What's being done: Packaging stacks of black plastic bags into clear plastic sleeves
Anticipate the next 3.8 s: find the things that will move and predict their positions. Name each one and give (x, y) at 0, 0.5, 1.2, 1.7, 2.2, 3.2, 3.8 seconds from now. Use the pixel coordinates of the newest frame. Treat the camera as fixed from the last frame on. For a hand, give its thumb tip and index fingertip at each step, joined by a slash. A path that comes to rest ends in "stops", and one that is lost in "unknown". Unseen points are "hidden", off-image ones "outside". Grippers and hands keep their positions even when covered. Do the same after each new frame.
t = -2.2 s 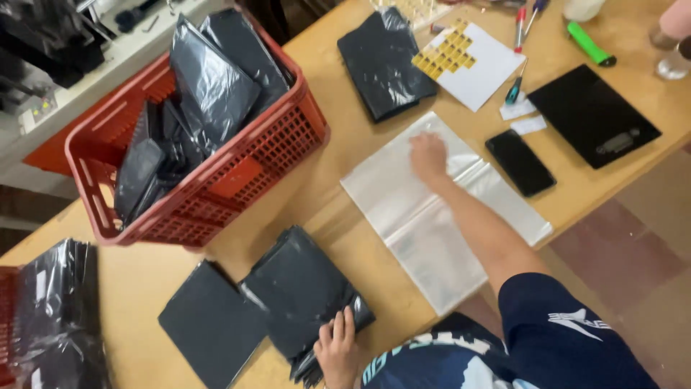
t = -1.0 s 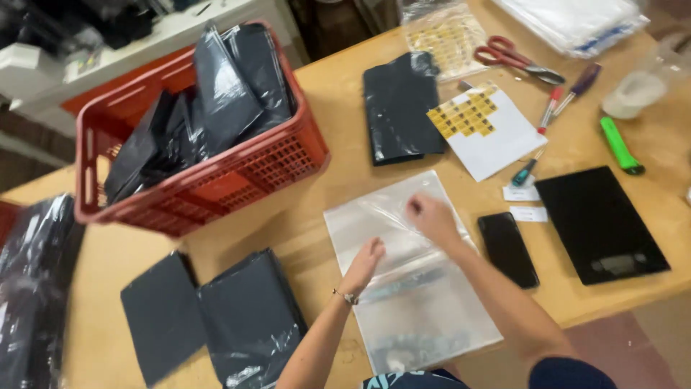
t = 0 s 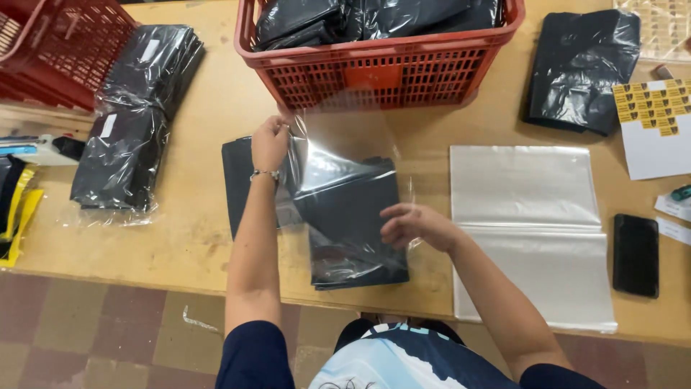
stack of black plastic bags: (354, 225) (354, 225) (354, 225) (354, 225) (354, 225) (363, 231) (364, 238)
clear plastic sleeve: (343, 178) (345, 185) (344, 190) (347, 195) (340, 191) (345, 148) (351, 167)
left hand: (288, 127)/(289, 124) (342, 257)/(343, 241) (342, 237)/(329, 239) (319, 233)/(322, 231) (278, 216)/(274, 217) (304, 181)/(306, 177) (307, 187)/(309, 191)
right hand: (410, 214)/(382, 214) (403, 206)/(406, 199) (345, 235)/(353, 237) (362, 231)/(365, 231) (405, 211)/(413, 211) (383, 170)/(382, 167) (397, 189)/(391, 193)

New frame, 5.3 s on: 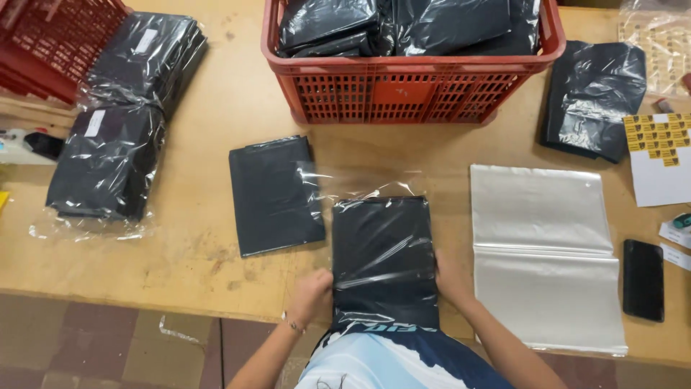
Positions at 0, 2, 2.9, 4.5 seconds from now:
stack of black plastic bags: (384, 263) (428, 236) (428, 236) (377, 252)
clear plastic sleeve: (378, 232) (407, 251) (443, 245) (379, 249)
small white label: (677, 257) outside (568, 326) (361, 227)
left hand: (330, 287)/(327, 287) (427, 347)/(430, 344) (476, 314)/(472, 313) (353, 305)/(348, 284)
right hand: (432, 262)/(434, 259) (680, 261)/(681, 255) (525, 310)/(529, 312) (424, 260)/(416, 261)

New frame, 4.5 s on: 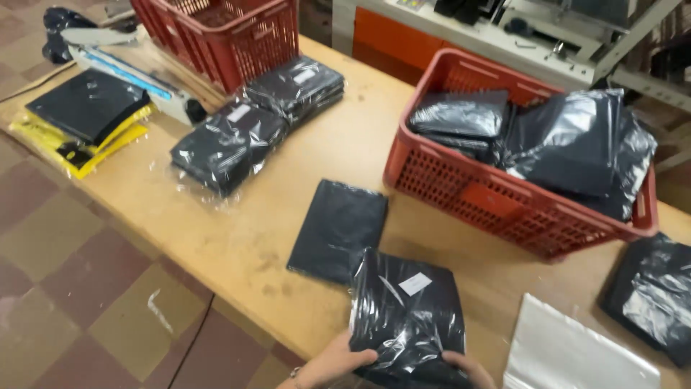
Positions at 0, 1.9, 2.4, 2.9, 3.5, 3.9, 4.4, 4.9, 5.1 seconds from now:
stack of black plastic bags: (408, 319) (327, 141) stops
clear plastic sleeve: (408, 319) (322, 144) stops
stack of black plastic bags: hidden (463, 110) (490, 68) (445, 281) (433, 312) (436, 314) (422, 309) (425, 305) (420, 302)
right hand: (446, 352)/(436, 350) (454, 110)/(454, 110) (524, 54)/(532, 34) (482, 300)/(480, 295) (474, 375)/(490, 367) (474, 338)/(470, 346) (456, 345)/(465, 347) (457, 346)/(462, 348) (459, 316)/(457, 325)

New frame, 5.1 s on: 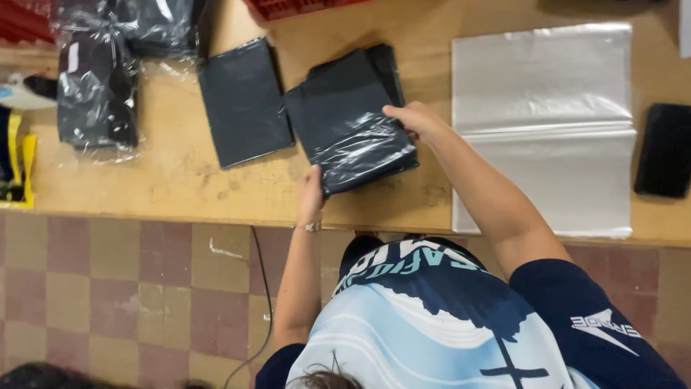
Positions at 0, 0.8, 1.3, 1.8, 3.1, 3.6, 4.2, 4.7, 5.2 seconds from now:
stack of black plastic bags: (245, 103) hidden hidden hidden hidden hidden hidden (240, 106) (220, 98)
stack of black plastic bags: (348, 122) (234, 91) (235, 99) (235, 99) (235, 99) (235, 99) hidden hidden hidden
stack of black plastic bags: (383, 67) (383, 67) (355, 127) (364, 111) (378, 120) (369, 121) (235, 80) (245, 103) (231, 98)
left hand: (316, 167)/(321, 179) (203, 135)/(204, 140) (254, 156)/(250, 155) (341, 174)/(332, 164) (345, 174)/(340, 172) (330, 152)/(310, 148) (189, 110)/(187, 116) (207, 117)/(203, 125) (193, 112)/(181, 111)
right hand: (385, 110)/(395, 120) (266, 93)/(275, 89) (327, 88)/(329, 76) (383, 78)/(395, 73) (347, 76)/(336, 75) (389, 109)/(413, 90) (255, 64)/(261, 60) outside outside

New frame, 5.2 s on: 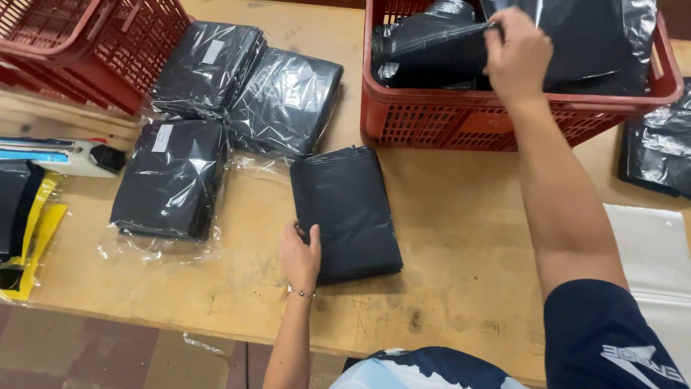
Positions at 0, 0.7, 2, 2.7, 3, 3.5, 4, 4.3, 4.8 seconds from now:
stack of black plastic bags: (345, 218) (355, 274) (369, 226) (437, 290) stops
stack of black plastic bags: (437, 52) (346, 184) (368, 220) (431, 289) (435, 287) stops
clear plastic sleeve: (650, 281) (650, 281) (650, 281) (646, 304) (650, 299) (665, 302) outside outside (537, 279)
left hand: (315, 227)/(297, 223) (304, 189)/(299, 180) (340, 275)/(333, 264) (421, 253)/(402, 241) (421, 249)/(401, 238) (576, 289)/(573, 276) (653, 336)/(683, 306) outside (417, 248)/(408, 242)
right hand: (493, 28)/(492, 25) (402, 252)/(404, 255) (417, 254)/(421, 241) (666, 252)/(680, 243) (683, 241)/outside (690, 241)/outside (663, 351)/(675, 349) (667, 291)/(596, 257) (537, 241)/(535, 239)

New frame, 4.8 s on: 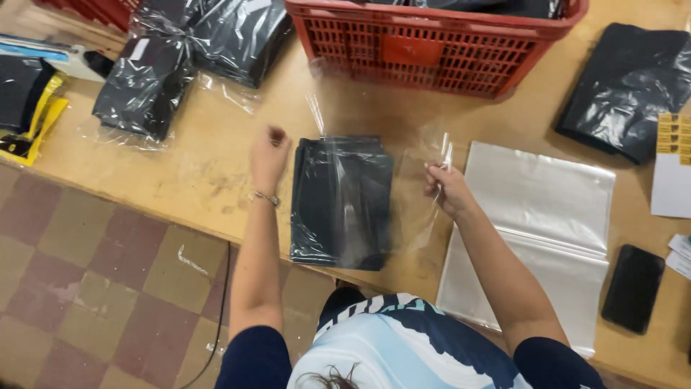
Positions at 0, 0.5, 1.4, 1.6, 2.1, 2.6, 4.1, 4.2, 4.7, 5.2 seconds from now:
clear plastic sleeve: (367, 168) (368, 181) (346, 175) (341, 171) (335, 170) (337, 175) (300, 157) (301, 154) (290, 122) (328, 96)
left hand: (288, 139)/(283, 134) (314, 167)/(306, 162) (342, 219)/(343, 215) (344, 215)/(342, 212) (334, 225)/(335, 221) (340, 251)/(338, 226) (276, 190)/(275, 191) (267, 193)/(262, 192) (266, 164)/(258, 164) (288, 146)/(294, 137)
right hand: (427, 166)/(428, 166) (421, 154)/(424, 160) (398, 168)/(431, 143) (348, 232)/(352, 201) (360, 214)/(363, 215) (349, 227)/(355, 221) (394, 184)/(394, 182) (401, 182)/(401, 180) (378, 137)/(383, 140) (397, 143)/(389, 134)

